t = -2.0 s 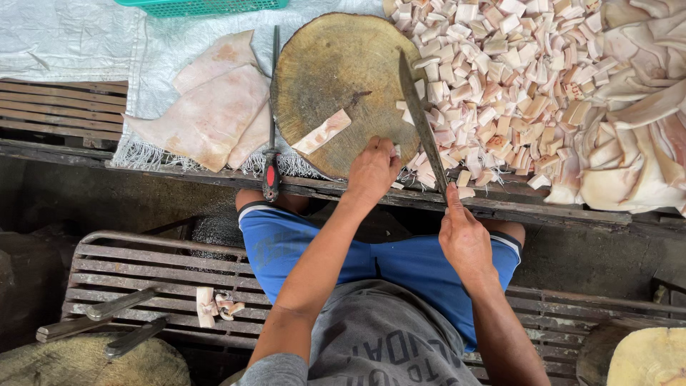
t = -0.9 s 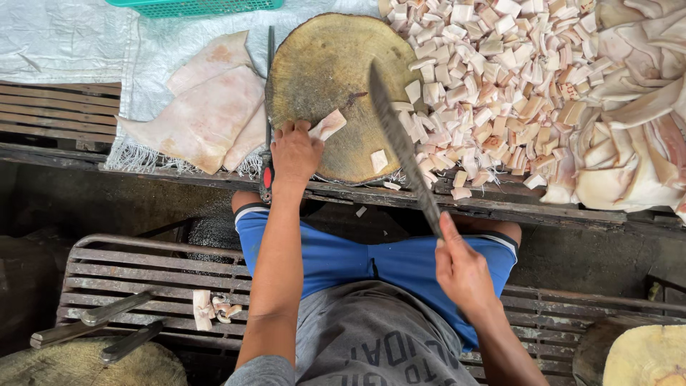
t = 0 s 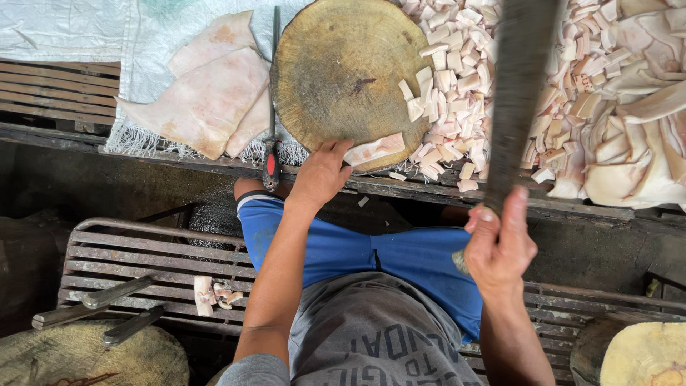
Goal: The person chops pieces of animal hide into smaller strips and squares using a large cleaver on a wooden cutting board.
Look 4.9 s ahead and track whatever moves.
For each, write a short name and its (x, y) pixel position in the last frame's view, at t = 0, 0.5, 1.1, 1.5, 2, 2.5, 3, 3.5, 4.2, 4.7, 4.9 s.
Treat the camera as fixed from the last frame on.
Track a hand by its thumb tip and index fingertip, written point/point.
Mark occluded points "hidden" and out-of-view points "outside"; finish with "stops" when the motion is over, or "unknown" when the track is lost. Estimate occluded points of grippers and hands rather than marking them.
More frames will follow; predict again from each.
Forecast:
large steel cleaver: (514, 113) (430, 146) (405, 148) (516, 108) (397, 165) (458, 134) (409, 147) (385, 155) (474, 102) (432, 132) (395, 146)
left hand: (350, 169)/(350, 141) (350, 162)/(352, 144) (353, 159)/(355, 146) (351, 153)/(363, 142) (364, 151)/(360, 135) (362, 159)/(362, 132) (360, 160)/(358, 145) (356, 164)/(351, 150) (371, 146)/(368, 131) (385, 129)/(387, 118) (305, 119)/(306, 112)
right hand: (490, 213)/(522, 191) (450, 219)/(458, 184) (432, 220)/(436, 189) (487, 228)/(522, 210) (425, 240)/(429, 209) (471, 230)/(486, 197) (440, 225)/(443, 194) (420, 225)/(421, 192) (488, 163)/(495, 133) (441, 188)/(447, 155) (409, 191)/(414, 159)

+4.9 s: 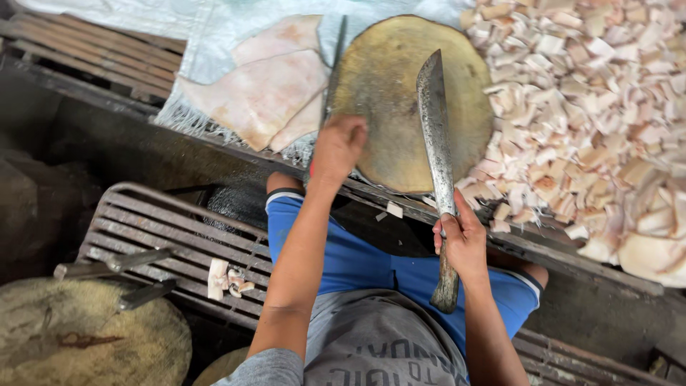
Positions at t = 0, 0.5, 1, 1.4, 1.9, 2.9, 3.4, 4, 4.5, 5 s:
large steel cleaver: (439, 172) (344, 144) (331, 143) (430, 138) (466, 177) (448, 175) (563, 174) (463, 184) (459, 163) (485, 176)
large pointed hide sheet: (263, 96) (256, 93) (256, 95) (249, 82) (421, 154) (415, 141) (417, 149) (411, 150) (412, 158) (379, 143)
left hand: (361, 129)/(362, 122) (253, 114)/(231, 119) (243, 93)/(242, 95) (286, 69)/(284, 59) (386, 149)/(382, 145) (396, 156)/(384, 135) (396, 163)/(380, 143) (386, 166)/(376, 145) (390, 177)/(377, 155) (367, 148)/(367, 117)
right hand: (445, 218)/(455, 188) (365, 191)/(368, 161) (350, 185)/(352, 157) (430, 205)/(446, 170) (470, 249)/(484, 220) (464, 252)/(473, 224) (537, 271)/(576, 253) (473, 261)/(487, 231) (463, 240)/(472, 212) (480, 248)/(499, 219)

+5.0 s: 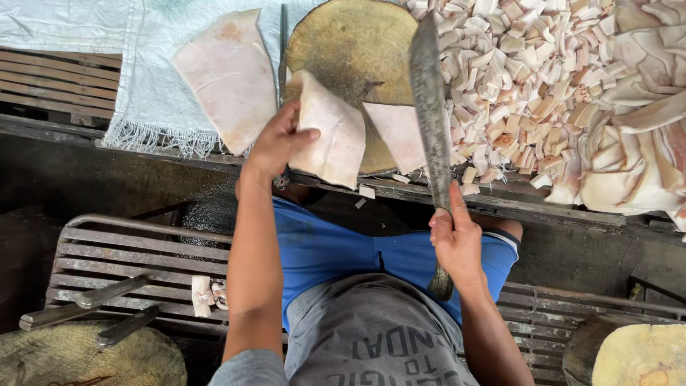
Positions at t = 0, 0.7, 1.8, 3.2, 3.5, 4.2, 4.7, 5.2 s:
large steel cleaver: (434, 145) (454, 154) (429, 153) (430, 138) (416, 131) (417, 135) (417, 128) (429, 119)
large pointed hide sheet: (327, 131) (308, 113) (323, 140) (290, 73) stops
triangular hide piece: (399, 133) (410, 137) (349, 91) (379, 131) (377, 131) (379, 123) (380, 134) (378, 130)
left hand: (315, 138)/(309, 106) (381, 131)/(371, 108) (326, 85)/(301, 59) (352, 116)/(344, 110) (356, 111)/(339, 94) (352, 114)/(340, 91) (357, 119)/(347, 99) (354, 117)/(339, 92)
right hand: (442, 215)/(454, 184) (452, 217)/(467, 186) (432, 212)/(446, 180) (445, 211)/(454, 178) (436, 211)/(444, 180) (446, 197)/(454, 165) (435, 207)/(444, 177) (447, 206)/(460, 175)

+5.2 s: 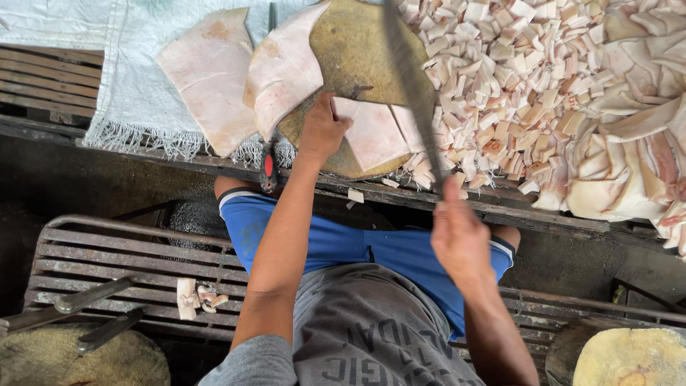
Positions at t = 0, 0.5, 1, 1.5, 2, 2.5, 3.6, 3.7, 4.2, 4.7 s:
large steel cleaver: (423, 123) (399, 148) (402, 132) (370, 141) (375, 144) (374, 124) (458, 124) (389, 147) (459, 125) (443, 133)
triangular hide piece: (373, 133) (374, 141) (362, 145) (356, 139) (356, 139) hidden hidden hidden hidden hidden
narrow pink hide strip: hidden hidden hidden hidden (352, 139) (375, 166) (345, 155) stops
left hand: (349, 119)/(333, 94) (357, 120)/(350, 103) (351, 127)/(343, 116) (327, 125)/(312, 111) (323, 124)/(310, 109) (374, 159)/(370, 146) (327, 180)/(318, 151) (326, 180)/(318, 153) (334, 172)/(324, 152) (345, 172)/(333, 151)
right hand: (441, 210)/(455, 180) (421, 216)/(426, 184) (418, 189)/(423, 158) (401, 215)/(401, 180) (408, 209)/(406, 177) (392, 191)/(396, 154) (441, 217)/(465, 196) (418, 218)/(426, 191) (444, 220)/(466, 199) (444, 224)/(461, 196)

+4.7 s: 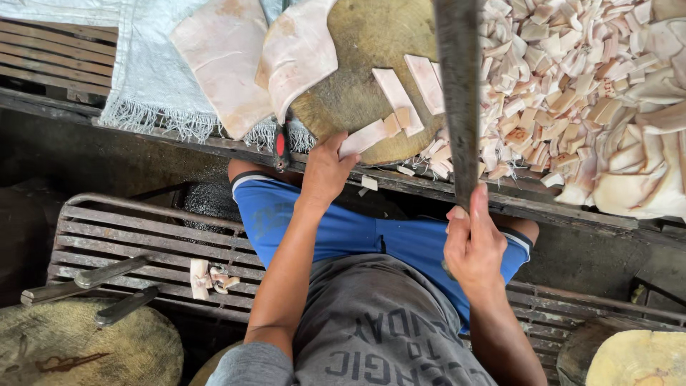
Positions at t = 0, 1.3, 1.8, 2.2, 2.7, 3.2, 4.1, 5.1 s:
large steel cleaver: (462, 118) (388, 137) (380, 144) (484, 133) (466, 154) (430, 135) (492, 116) (412, 134)
narrow pink hide strip: (398, 102) (398, 102) (398, 102) (398, 102) (431, 67) (419, 83) (391, 118) (374, 131)
left hand: (356, 157)/(345, 135) (360, 145)/(354, 140) (363, 149)/(358, 143) (372, 72)/(395, 49) (383, 77)/(385, 61) (369, 101)/(368, 83) (387, 127)/(378, 109) (355, 146)/(352, 131)
right hand: (457, 215)/(478, 186) (419, 216)/(419, 183) (418, 224)/(417, 192) (477, 207)/(498, 171) (471, 223)/(485, 191) (450, 201)/(454, 169) (484, 209)/(511, 180) (436, 215)/(439, 184)

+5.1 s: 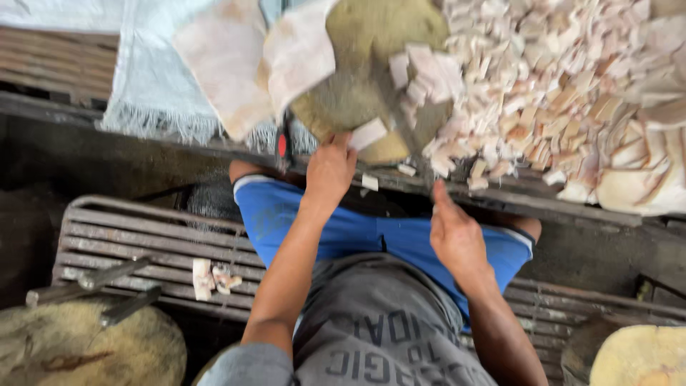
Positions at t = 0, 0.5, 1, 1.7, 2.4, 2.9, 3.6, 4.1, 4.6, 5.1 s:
large steel cleaver: (409, 137) (396, 144) (388, 146) (514, 139) (433, 134) (463, 122) (403, 147) (398, 143) (532, 122) (520, 135)
narrow pink hide strip: (428, 73) (428, 73) (428, 73) (432, 75) (382, 117) (373, 139) (381, 144) (385, 142) hidden hidden
left hand: (353, 150)/(349, 136) (359, 149)/(354, 138) (362, 152)/(357, 145) (419, 58)/(418, 47) (366, 118)/(364, 105) (357, 156)/(350, 143) (377, 156)/(366, 151) (384, 158)/(366, 150) (428, 49)/(445, 32) (443, 63)/(443, 55)
right hand: (435, 218)/(437, 186) (425, 217)/(428, 183) (421, 220)/(424, 187) (498, 212)/(520, 183) (455, 204)/(459, 174) (453, 213)/(471, 187) (430, 219)/(434, 185) (429, 224)/(430, 192) (507, 205)/(533, 171) (501, 200)/(521, 174)

